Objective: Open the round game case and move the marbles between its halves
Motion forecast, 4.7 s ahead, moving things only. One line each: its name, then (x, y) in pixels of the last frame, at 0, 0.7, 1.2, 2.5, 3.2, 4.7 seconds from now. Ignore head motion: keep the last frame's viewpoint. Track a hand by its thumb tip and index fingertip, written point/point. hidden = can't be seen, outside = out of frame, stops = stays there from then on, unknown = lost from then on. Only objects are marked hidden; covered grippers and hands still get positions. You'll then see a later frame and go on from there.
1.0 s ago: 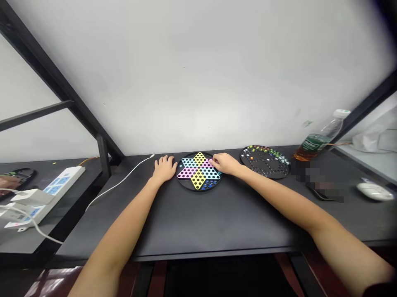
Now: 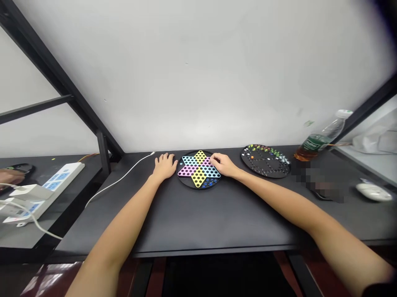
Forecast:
right hand: (211, 160)/(212, 164) (220, 168)/(215, 168) (225, 162)/(222, 163) (248, 147)/(249, 145) (260, 138)/(261, 139) (252, 147)/(251, 145)

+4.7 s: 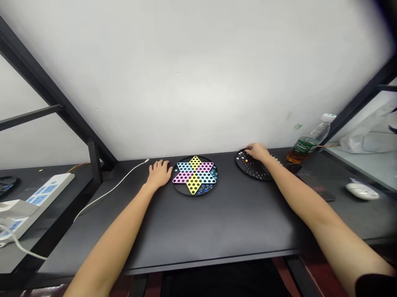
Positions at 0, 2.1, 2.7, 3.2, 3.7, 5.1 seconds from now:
round case half with colorful star board: (195, 175) (195, 175) (195, 175) (195, 175) (195, 175) (201, 182)
handful of yellow marbles: hidden (271, 148) (267, 149) (264, 151) (255, 147) hidden
left hand: (171, 167)/(168, 162) (171, 166)/(168, 162) (171, 166)/(168, 162) (171, 167)/(169, 162) (173, 165)/(169, 162) (179, 170)/(182, 165)
right hand: (246, 151)/(246, 149) (264, 142)/(267, 143) (256, 152)/(261, 153) (254, 143)/(257, 146) (249, 142)/(253, 145) (204, 163)/(208, 162)

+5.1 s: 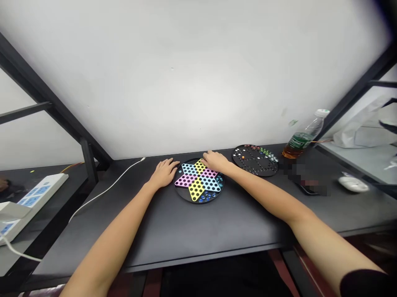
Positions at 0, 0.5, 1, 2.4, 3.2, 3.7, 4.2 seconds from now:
right hand: (201, 160)/(205, 160) (201, 159)/(202, 161) (208, 162)/(207, 162) (247, 146)/(248, 145) (256, 135)/(259, 137) (245, 147)/(246, 147) (258, 134)/(261, 137)

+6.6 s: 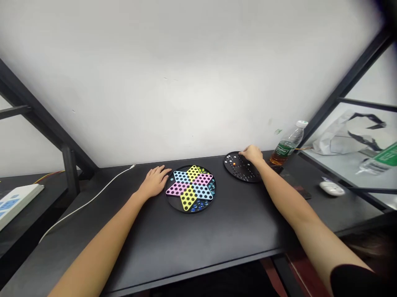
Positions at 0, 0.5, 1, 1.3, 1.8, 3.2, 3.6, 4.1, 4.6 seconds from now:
handful of red marbles: hidden (251, 149) (240, 150) (233, 151) (221, 153) hidden hidden (187, 170) (187, 170)
right hand: (239, 153)/(244, 154) (249, 143)/(252, 144) (246, 146)/(250, 149) (246, 155)/(249, 155) (217, 149)/(218, 151) (172, 170)/(175, 171) (175, 168)/(179, 171) (211, 148)/(213, 153) (252, 157)/(253, 156)

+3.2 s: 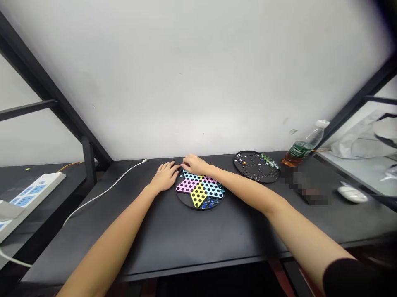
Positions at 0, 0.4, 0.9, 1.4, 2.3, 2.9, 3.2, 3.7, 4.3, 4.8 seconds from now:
right hand: (182, 165)/(184, 167) (185, 164)/(188, 167) (222, 145)/(223, 151) (263, 157)/(264, 156) (256, 149)/(260, 153) (260, 145)/(263, 147) (274, 140)/(276, 143) (245, 164)/(253, 164) (273, 146)/(279, 149) (263, 159)/(267, 159)

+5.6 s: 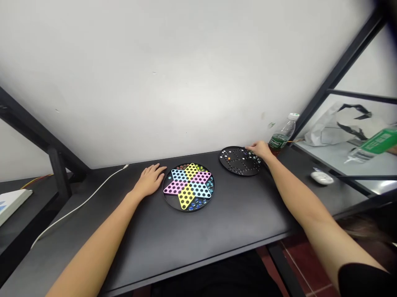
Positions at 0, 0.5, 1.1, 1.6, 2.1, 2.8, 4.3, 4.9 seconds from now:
round case half with colorful star board: (189, 186) (189, 186) (189, 186) (189, 186) (189, 186) (189, 186) (196, 184) (200, 186)
handful of yellow marbles: (200, 168) (200, 168) (200, 168) (200, 168) (200, 168) (200, 168) hidden (215, 172)
handful of red marbles: (182, 167) (182, 167) (182, 167) (182, 167) (182, 167) (182, 167) (194, 164) (198, 166)
right hand: (246, 149)/(251, 150) (247, 149)/(251, 149) (250, 140)/(255, 144) (245, 151)/(251, 150) (246, 152)/(251, 151) (229, 145)/(230, 148) (198, 171)/(202, 175) (180, 188)/(187, 188)

